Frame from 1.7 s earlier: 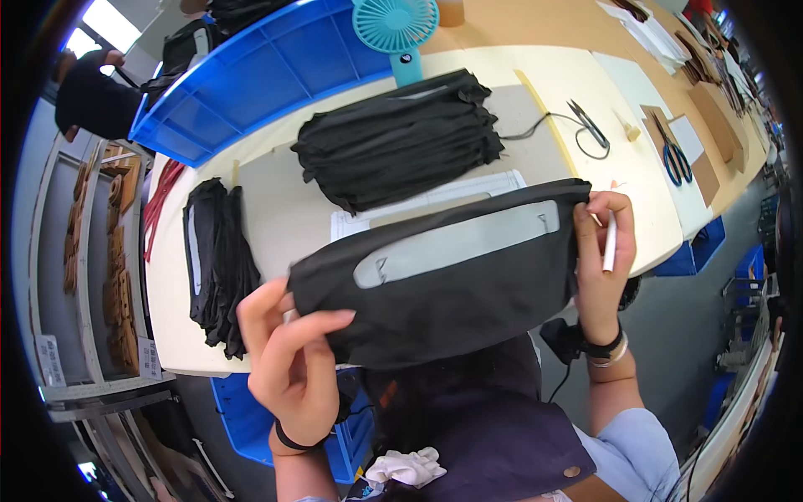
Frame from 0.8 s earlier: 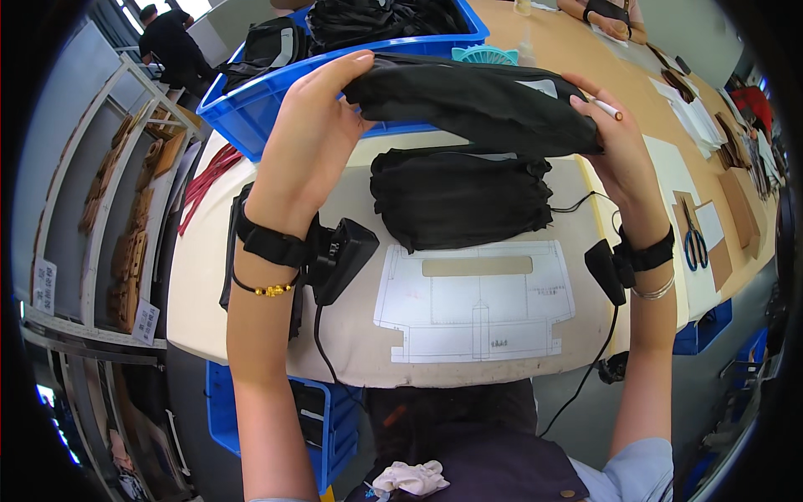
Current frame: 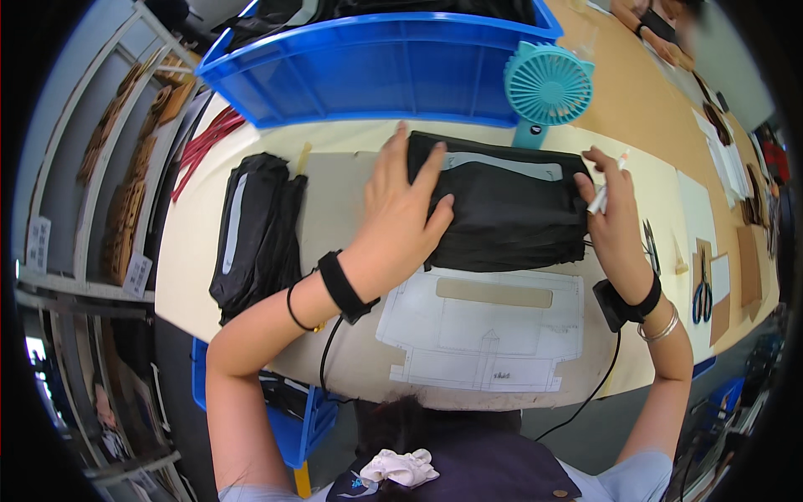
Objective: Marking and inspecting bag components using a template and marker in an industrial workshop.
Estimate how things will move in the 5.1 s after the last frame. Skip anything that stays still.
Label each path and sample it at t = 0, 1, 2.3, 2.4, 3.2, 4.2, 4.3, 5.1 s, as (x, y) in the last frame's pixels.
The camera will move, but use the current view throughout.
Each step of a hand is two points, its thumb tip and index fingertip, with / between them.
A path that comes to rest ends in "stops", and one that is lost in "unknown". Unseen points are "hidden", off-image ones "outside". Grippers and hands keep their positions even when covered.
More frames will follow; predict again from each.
white marking pencil: (605, 188) (620, 128) (637, 385) (633, 395) (496, 376) (574, 387) (575, 389) (571, 404)
black fabric bag lining with gray strip: (248, 232) (248, 232) (204, 270) (204, 279) (399, 345) (494, 371) (493, 372) (491, 409)
left hand: (434, 195)/(421, 147) (229, 259)/(208, 242) (185, 320)/(170, 315) (187, 335)/(170, 331) (422, 425)/(439, 414) (453, 364)/(420, 294) (460, 365)/(426, 293) (473, 389)/(487, 379)
right hand: (582, 180)/(590, 159) (575, 120)/(606, 86) (622, 367)/(626, 384) (620, 378)/(623, 392) (459, 395)/(459, 360) (532, 381)/(557, 355) (531, 383)/(557, 357) (520, 392)/(534, 383)

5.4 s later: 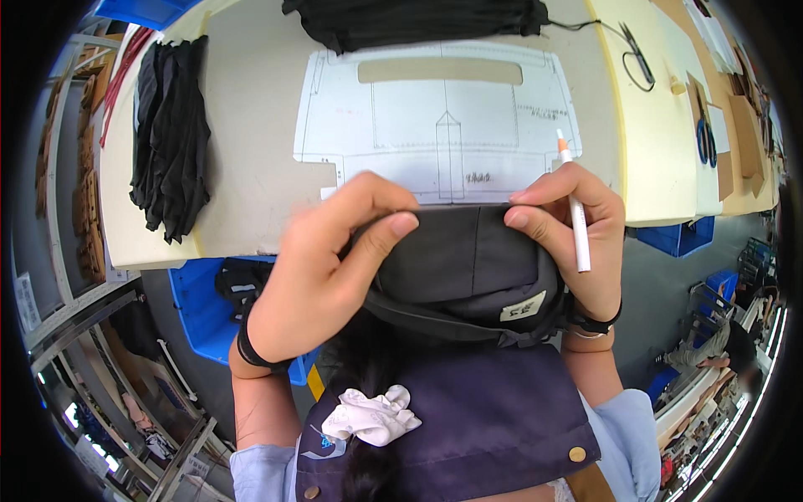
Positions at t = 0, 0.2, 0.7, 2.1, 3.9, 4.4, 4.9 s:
white marking pencil: (575, 203) (559, 221) (535, 193) (527, 154) (503, 168) (504, 169) (525, 157)
black fabric bag lining with gray strip: (458, 270) (459, 275) (455, 252) (445, 236) hidden hidden (443, 234)
left hand: (406, 221)/(405, 219) (415, 234)/(416, 229) (410, 194)/(398, 197) (458, 228)/(446, 174) unknown
right hand: (504, 219)/(522, 204) (498, 223)/(510, 214) (470, 201)/(491, 192) (479, 167)/(489, 140) (455, 137)/(477, 167) (452, 140)/(474, 167) (497, 111)/(496, 123)

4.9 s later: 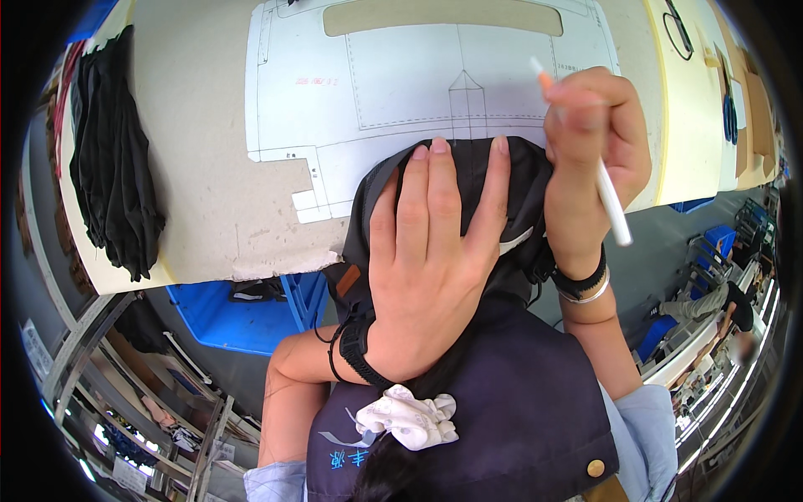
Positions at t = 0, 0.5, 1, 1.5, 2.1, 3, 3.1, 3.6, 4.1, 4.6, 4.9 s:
white marking pencil: (587, 153) (572, 155) (594, 161) (571, 147) (689, 228) (684, 291) (686, 296) (611, 256) (578, 164) (557, 156) (554, 151)
black fabric bag lining with gray strip: (457, 226) (453, 226) (454, 227) (445, 225) (413, 350) (518, 285) (526, 289) (476, 350) (478, 253) (475, 235) (480, 234)
left hand: (465, 211)/(487, 153) (463, 213)/(491, 157) (466, 211)/(488, 152) (437, 333)/(475, 318) (368, 395)/(396, 416) (394, 232)/(459, 221) (404, 246)/(491, 241) (415, 306)/(414, 301) (420, 169)/(399, 172) (407, 158)/(395, 153) (453, 237)/(472, 194)
right hand: (552, 81)/(542, 94) (519, 96)/(543, 149) (556, 79)/(555, 125) (512, 70)/(524, 92) (647, 234)/(657, 113) (577, 277)/(640, 257) (569, 292)/(628, 271) (534, 279)/(557, 269) (509, 167)/(528, 162) (489, 157)/(518, 152) (490, 162)/(510, 150)

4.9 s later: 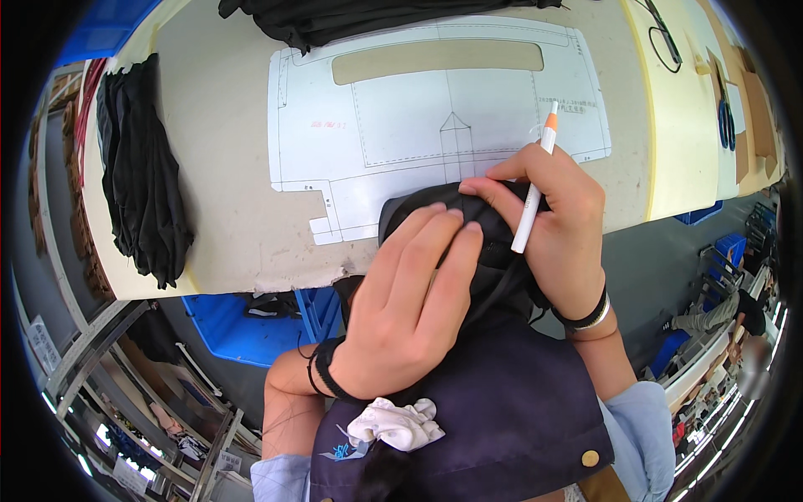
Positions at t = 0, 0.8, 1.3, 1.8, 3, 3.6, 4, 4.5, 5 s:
white marking pencil: (537, 178) (549, 177) (552, 174) (540, 211) (563, 203) (549, 179) (578, 182) (676, 293) (688, 180)
black fabric bag lining with gray strip: (467, 254) (466, 253) (465, 253) (462, 253) (458, 252) (456, 254) (472, 246) (400, 262) (459, 7)
left hand: (447, 256)/(460, 220) (443, 252)/(464, 196) (453, 242)/(473, 193) (452, 245)/(475, 191) (447, 245)/(478, 190) (440, 246)/(477, 200) (442, 244)/(447, 180) (322, 241)/(297, 197) unknown
right hand: (480, 190)/(497, 179) (492, 180)/(505, 165) (498, 180)/(506, 159) (518, 173)/(524, 175) (516, 122)/(522, 168) (490, 136)/(515, 178) (541, 115)/(549, 125) (669, 336)/(671, 213) (630, 151)/(658, 124)

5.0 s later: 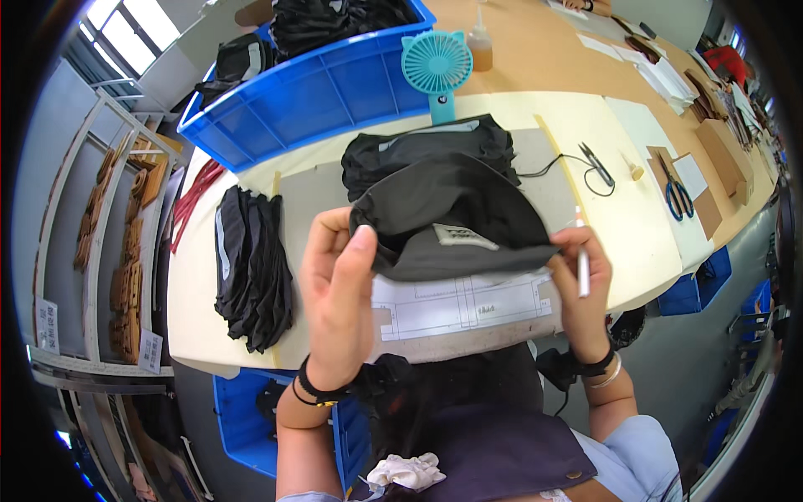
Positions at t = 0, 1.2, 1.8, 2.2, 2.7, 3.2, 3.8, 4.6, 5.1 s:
white marking pencil: (582, 259) (600, 154) (629, 208) (610, 234) (598, 240) (508, 279) (512, 313) (556, 284) (539, 275)
black fabric bag lining with gray strip: (452, 220) (422, 166) stops
black fabric bag lining with gray strip: (243, 266) (243, 266) (220, 244) (201, 251) (143, 257) (449, 304) (450, 314) (477, 314) (477, 360)
left hand: (362, 235)/(373, 211) (240, 211)/(232, 194) (190, 273)/(189, 271) (137, 258)/(143, 250) (107, 265)/(110, 254) (466, 384)/(472, 368) (459, 327)/(436, 255) (407, 317)/(440, 280) (435, 311)/(446, 296)
right hand: (545, 260)/(551, 240) (573, 140)/(576, 129) (605, 195)/(602, 189) (585, 215)/(581, 210) (570, 223)/(566, 217) (478, 292)/(486, 248) (472, 319)/(471, 295) (516, 274)/(522, 265) (500, 292)/(501, 276)

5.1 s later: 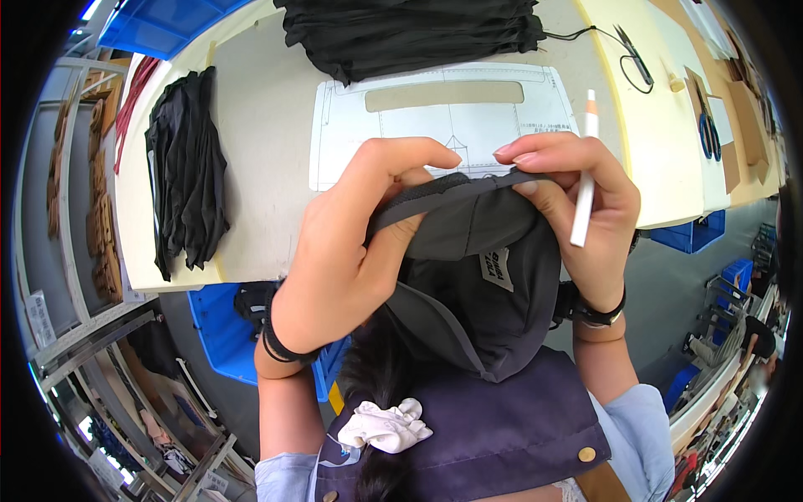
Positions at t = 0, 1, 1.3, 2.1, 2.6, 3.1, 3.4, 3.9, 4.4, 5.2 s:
white marking pencil: (586, 169) (526, 180) (526, 179) (531, 177) (529, 175) (537, 176) (539, 179) (511, 188) (510, 189) (535, 190)
left hand: (415, 204)/(435, 180) (436, 196)/(420, 193) (433, 201)/(421, 195) (469, 249)/(460, 204) (457, 250)/(459, 202) (458, 250)/(476, 197) (459, 248)/(477, 196) (457, 255)/(477, 206) (457, 255)/(476, 210) (451, 257)/(482, 201)
right hand: (520, 182)/(527, 158) (474, 196)/(492, 191) (477, 198)/(492, 192) (483, 199)/(497, 187) (484, 198)/(493, 179) (502, 180)/(509, 166) (642, 180)/(522, 167) (471, 158)/(494, 185) (466, 163)/(486, 187) (494, 146)/(514, 185)

